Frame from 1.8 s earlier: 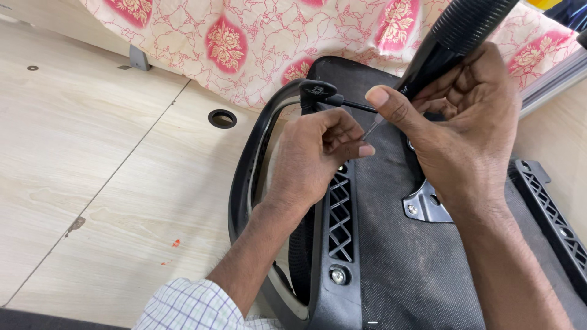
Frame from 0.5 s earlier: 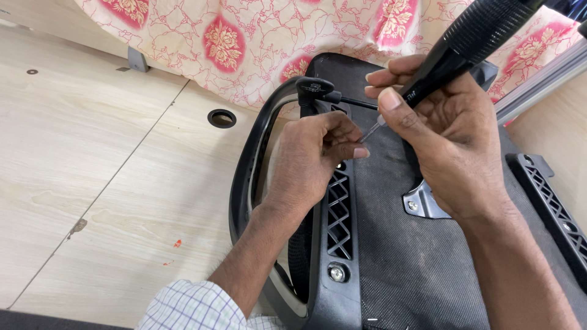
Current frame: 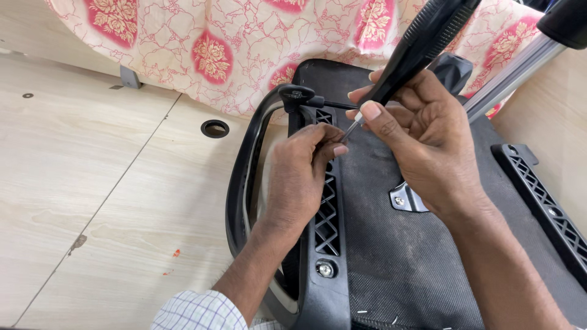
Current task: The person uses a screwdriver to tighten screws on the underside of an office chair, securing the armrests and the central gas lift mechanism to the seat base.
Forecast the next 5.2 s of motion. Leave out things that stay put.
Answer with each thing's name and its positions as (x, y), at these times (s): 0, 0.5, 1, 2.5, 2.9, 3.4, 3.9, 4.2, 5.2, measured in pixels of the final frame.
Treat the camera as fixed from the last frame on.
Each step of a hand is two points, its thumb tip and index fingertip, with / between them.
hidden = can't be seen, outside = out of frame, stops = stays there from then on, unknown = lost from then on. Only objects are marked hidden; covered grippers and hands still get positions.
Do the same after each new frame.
black-handled screwdriver: (405, 60) (406, 65) (403, 67) (403, 73) (399, 77) (385, 76) (394, 81) (402, 78) (396, 68)
silver armrest screw: (328, 167) (347, 165) (369, 163) hidden hidden hidden hidden (369, 155) hidden
left hand: (346, 146)/(342, 141) (353, 144)/(348, 139) (351, 143)/(346, 140) (341, 167)/(333, 151) (344, 167)/(335, 151) (348, 161)/(338, 149) (357, 154)/(342, 147) (351, 150)/(342, 147) (364, 147)/(354, 134)
right hand: (370, 109)/(375, 78) (376, 108)/(382, 82) (381, 111)/(386, 84) (382, 97)/(388, 65) (365, 101)/(385, 77) (375, 103)/(391, 63) (364, 110)/(371, 85) (385, 114)/(389, 65) (381, 104)/(395, 70)

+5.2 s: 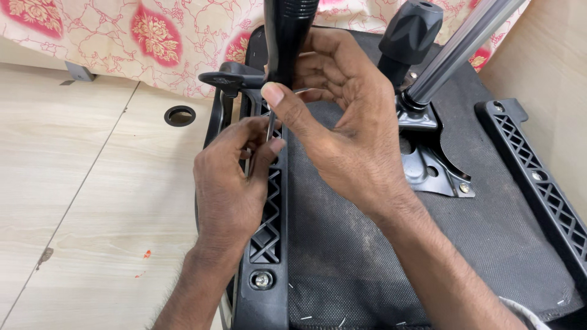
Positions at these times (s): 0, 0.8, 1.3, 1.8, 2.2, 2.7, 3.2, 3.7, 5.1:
black-handled screwdriver: (284, 46) (285, 53) (294, 62) (303, 64) (298, 65) (309, 64) (325, 60) (332, 55) (309, 52)
left hand: (288, 140)/(276, 126) (284, 137)/(281, 132) (288, 146)/(274, 139) (293, 149)/(272, 139) (287, 147)/(270, 143) (287, 145)/(274, 141) (298, 140)/(283, 137) (295, 140)/(290, 131) (287, 136)/(277, 121)
right hand: (272, 94)/(288, 47) (280, 98)/(285, 36) (273, 100)/(294, 52) (274, 93)/(301, 55) (276, 100)/(292, 48) (285, 103)/(297, 37) (287, 96)/(305, 49) (314, 69)/(327, 25) (262, 98)/(290, 58)

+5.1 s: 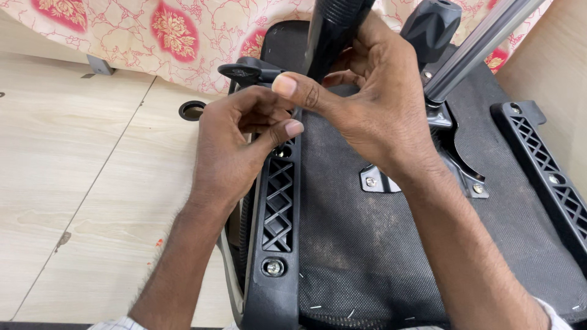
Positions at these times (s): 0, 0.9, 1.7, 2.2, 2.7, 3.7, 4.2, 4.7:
black-handled screwdriver: (327, 44) (334, 42) (317, 36) (317, 32) (304, 33) (341, 41) (323, 43) (309, 38)
left hand: (301, 128)/(291, 114) (304, 127)/(294, 111) (291, 164)/(249, 152) (285, 169)/(266, 165) (285, 169)/(261, 168) (274, 166)/(275, 166) (277, 168)/(267, 169) (273, 155)/(275, 168)
right hand: (280, 88)/(307, 50) (289, 73)/(320, 32) (330, 14)/outside (295, 59)/outside (296, 57)/outside outside/(351, 11) outside/(334, 3) outside

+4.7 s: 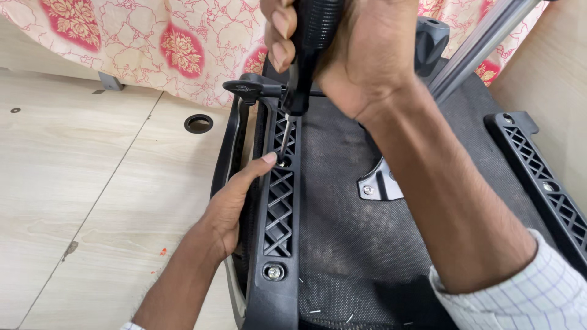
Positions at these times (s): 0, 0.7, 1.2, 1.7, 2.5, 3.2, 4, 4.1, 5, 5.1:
black-handled screwdriver: (306, 57) (316, 61) (311, 58) (304, 58) (312, 56) (300, 53) (311, 57) (310, 57) (302, 61) (295, 60)
right hand: outside/(309, 22) outside/(319, 11) outside/(308, 25) outside/(304, 18) outside/(315, 22) outside/(291, 16) outside/(304, 9) outside outside/(300, 28) outside/(288, 25)

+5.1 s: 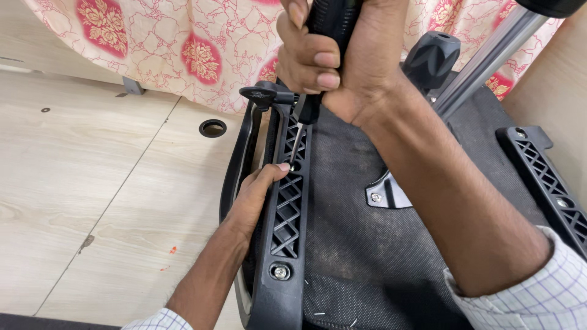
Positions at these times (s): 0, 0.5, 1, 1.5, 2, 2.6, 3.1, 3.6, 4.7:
black-handled screwdriver: (321, 68) (325, 63) (333, 66) (341, 68) (330, 67) (322, 66) (327, 78) (311, 82) (314, 73)
silver armrest screw: (293, 169) (291, 166) (291, 168) (291, 167) (290, 167) (288, 169) (284, 169) (284, 170) (284, 177)
left hand: (284, 167)/(290, 173) (284, 166)/(288, 175) (282, 167)/(288, 176) (282, 167)/(288, 174) (281, 168)/(285, 174) (283, 169)/(289, 175) (280, 166)/(286, 174) (281, 165)/(288, 177) (280, 170)/(282, 184)
right hand: outside/(317, 36) outside/(323, 28) outside/(348, 35) outside/(358, 42) outside/(355, 40) outside/(324, 31) outside/(325, 48) outside/(319, 46) (314, 91)/(316, 54)

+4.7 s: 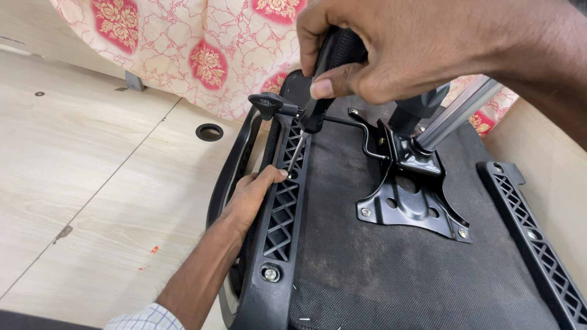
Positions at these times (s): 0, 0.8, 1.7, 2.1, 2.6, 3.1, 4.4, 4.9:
black-handled screwdriver: (327, 82) (330, 79) (341, 89) (343, 97) (346, 99) (344, 100) (338, 99) (333, 99)
left hand: (281, 172)/(280, 187) (282, 164)/(285, 177) (301, 177)/(281, 159) (306, 175)/(287, 175) (310, 169)/(294, 168) (313, 162)/(298, 159) (306, 159)/(298, 162) (314, 161)/(297, 163)
right hand: (326, 98)/(331, 66) (317, 65)/(335, 34) (302, 106)/(393, 40) (326, 123)/(387, 59) (312, 113)/(359, 75) (314, 115)/(343, 90) (320, 126)/(329, 95) (311, 120)/(321, 98)

